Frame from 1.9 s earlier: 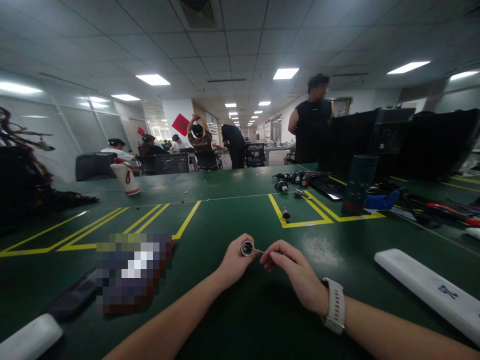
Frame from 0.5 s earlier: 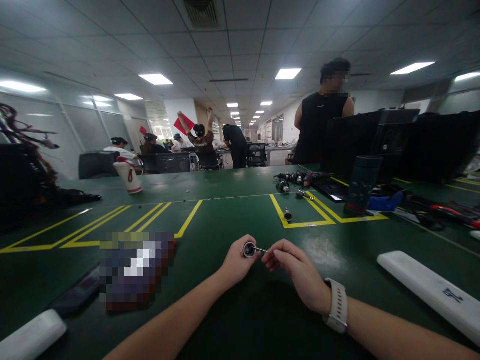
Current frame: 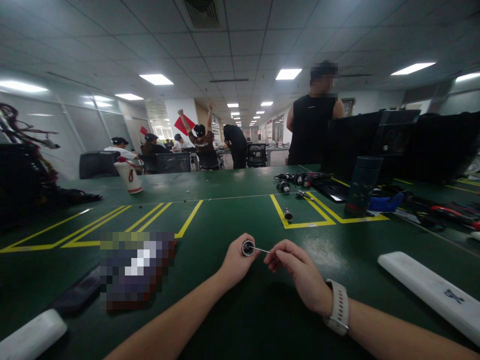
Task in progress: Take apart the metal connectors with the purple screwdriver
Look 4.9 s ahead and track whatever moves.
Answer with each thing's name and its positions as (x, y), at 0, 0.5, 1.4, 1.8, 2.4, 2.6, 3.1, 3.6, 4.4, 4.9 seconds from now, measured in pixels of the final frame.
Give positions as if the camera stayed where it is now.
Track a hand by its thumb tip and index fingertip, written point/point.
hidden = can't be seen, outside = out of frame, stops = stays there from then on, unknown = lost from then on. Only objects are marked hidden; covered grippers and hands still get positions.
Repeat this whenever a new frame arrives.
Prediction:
purple screwdriver: (270, 253) (277, 264) (275, 271) (274, 273) (273, 271) (273, 272) (263, 268) (275, 274) (274, 232) (304, 206)
round metal connector: (247, 248) (249, 250) (249, 249) (247, 247) (248, 248) (247, 248) (244, 244) (244, 244) (282, 236) (300, 217)
left hand: (259, 252)/(255, 251) (257, 250)/(255, 251) (258, 250)/(254, 250) (257, 248)/(253, 249) (256, 248)/(252, 250) (256, 247)/(252, 250) (254, 244)/(250, 247) (257, 243)/(252, 242) (269, 273)/(276, 241) (272, 273)/(281, 257)
right hand: (277, 251)/(271, 258) (273, 262)/(267, 271) (271, 269)/(264, 277) (269, 271)/(261, 276) (268, 271)/(261, 275) (269, 273)/(261, 276) (270, 282)/(254, 278) (267, 277)/(258, 278) (283, 241)/(278, 231) (303, 221)/(298, 217)

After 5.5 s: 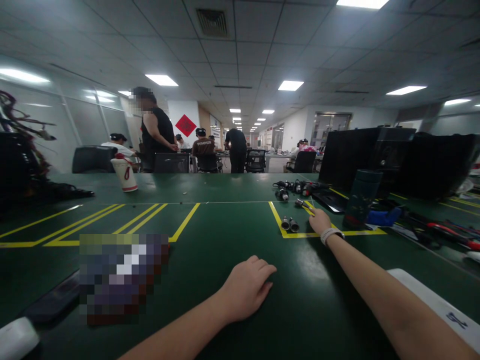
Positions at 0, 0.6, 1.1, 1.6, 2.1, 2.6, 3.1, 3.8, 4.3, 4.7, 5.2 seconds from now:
purple screwdriver: (308, 211) (311, 203) (302, 212) (257, 258) (268, 258) (284, 276) (284, 275) (285, 273) (275, 266) (272, 265) (271, 265)
round metal connector: (299, 203) (299, 203) (291, 201) (237, 250) (235, 255) (247, 261) (253, 267) stops
left hand: (270, 285)/(279, 273) (269, 284)/(278, 275) (270, 280)/(278, 273) (255, 245)/(254, 239) (253, 256)/(247, 250) (253, 262)/(249, 263) (249, 266)/(251, 268) stops
right hand: (306, 214)/(308, 210) (302, 211)/(304, 208) (295, 215)/(296, 215) (257, 268)/(253, 271) (266, 263)/(263, 252) (271, 272)/(269, 286) (272, 271)/(271, 282) (275, 270)/(273, 280) (277, 263)/(275, 271) stops

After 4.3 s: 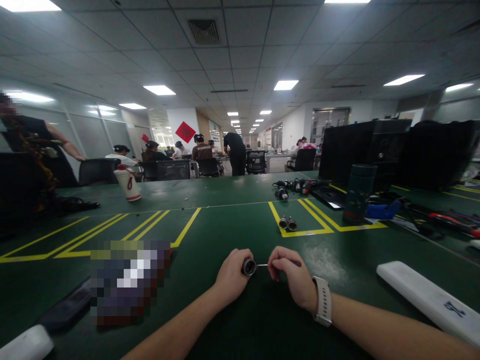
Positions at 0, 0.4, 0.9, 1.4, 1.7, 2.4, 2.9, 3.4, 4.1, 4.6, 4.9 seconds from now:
purple screwdriver: (271, 265) (268, 264) (267, 265) (265, 263) (264, 263) (274, 269) (265, 261) (263, 260) (270, 264) (262, 289) (261, 288)
round metal connector: (249, 267) (247, 266) (247, 265) (245, 262) (241, 258) (241, 260) (241, 261) (241, 262) (241, 259) stops
left hand: (252, 267)/(252, 268) (252, 268)/(251, 268) (251, 266)/(251, 267) (253, 265)/(249, 266) (251, 262)/(247, 263) (250, 259)/(246, 262) (249, 262)/(247, 264) (249, 263)/(247, 264) (249, 261)/(247, 263) (247, 259)/(243, 263) (247, 258)/(243, 262)
right hand: (273, 262)/(271, 270) (273, 260)/(270, 267) (271, 261)/(269, 268) (269, 260)/(266, 267) (264, 263)/(260, 268) (262, 267)/(258, 276) (264, 259)/(261, 267) (264, 257)/(262, 266) (266, 259)/(263, 271) (256, 287)/(252, 294) (256, 291)/(251, 296)

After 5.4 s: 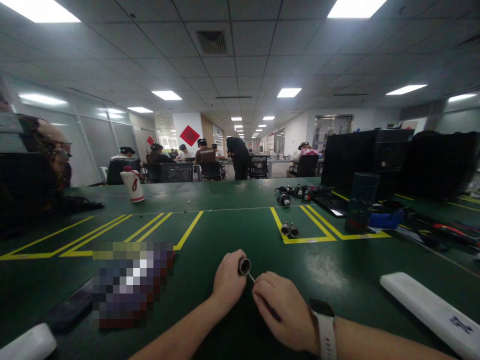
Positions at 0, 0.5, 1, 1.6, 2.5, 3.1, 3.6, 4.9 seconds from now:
purple screwdriver: (264, 297) (263, 297) (260, 292) (262, 296) (263, 297) (272, 300) (272, 303) (273, 274)
left hand: (243, 266)/(246, 270) (242, 268)/(246, 269) (245, 266)/(245, 268) (245, 265)/(246, 267) (248, 267)/(246, 268) (246, 268)/(249, 269) (248, 266)/(247, 268) (253, 265)/(248, 267)
right hand: (258, 298)/(254, 304) (259, 301)/(254, 306) (259, 303)/(253, 307) (259, 303)/(254, 306) (260, 299)/(252, 302) (262, 294)/(262, 304) (261, 302)/(262, 309) (264, 272)/(259, 282)

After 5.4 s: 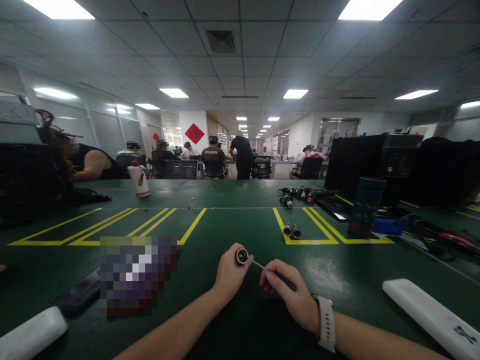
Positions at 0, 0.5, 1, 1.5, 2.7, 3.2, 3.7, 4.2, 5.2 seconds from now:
purple screwdriver: (276, 275) (276, 281) (272, 299) (250, 296) (286, 266) (291, 255) (294, 255) (289, 251) (291, 267)
round metal connector: (241, 256) (243, 257) (245, 251) (254, 260) (241, 256) (258, 272) (265, 265) (250, 260) (244, 258)
left hand: (252, 257)/(247, 259) (249, 255)/(251, 258) (262, 277)/(264, 282) (270, 293)/(273, 295) (243, 243)/(248, 245) (251, 266)/(267, 262) (267, 299)/(286, 297) (245, 266)/(257, 253) (246, 269)/(243, 250)
right hand: (266, 273)/(263, 286) (265, 278)/(263, 287) (261, 297)/(254, 299) (259, 331)/(253, 332) (274, 252)/(278, 272) (284, 241)/(285, 257) (286, 240)/(287, 256) (279, 245)/(275, 248) (279, 266)/(281, 281)

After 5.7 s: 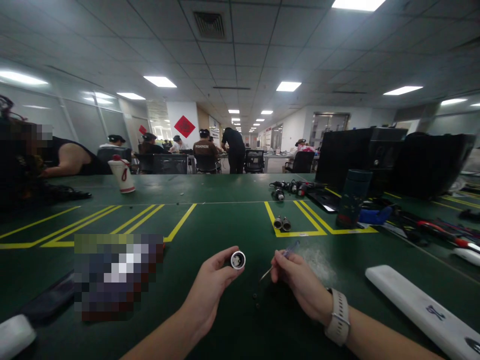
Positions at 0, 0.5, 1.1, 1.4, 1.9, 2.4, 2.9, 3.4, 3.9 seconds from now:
purple screwdriver: (279, 261) (285, 275) (283, 309) (283, 317) (282, 317) (294, 292) (274, 281) (278, 266) (287, 296)
round metal connector: (237, 260) (245, 268) (244, 278) (244, 278) (244, 279) (240, 274) (238, 269) (239, 268) (246, 275)
left hand: (241, 267)/(238, 248) (248, 276)/(247, 254) (249, 277)/(250, 263) (250, 278)/(250, 264) (251, 276)/(251, 264) (247, 272)/(246, 261) (241, 268)/(242, 258) (240, 269)/(242, 258) (250, 280)/(252, 263)
right hand: (275, 250)/(272, 264) (271, 271)/(261, 279) (265, 302)/(257, 307) (263, 303)/(254, 306) (263, 307)/(253, 308) (273, 287)/(271, 306) (261, 282)/(264, 300) (271, 260)/(269, 275) (267, 288)/(259, 298)

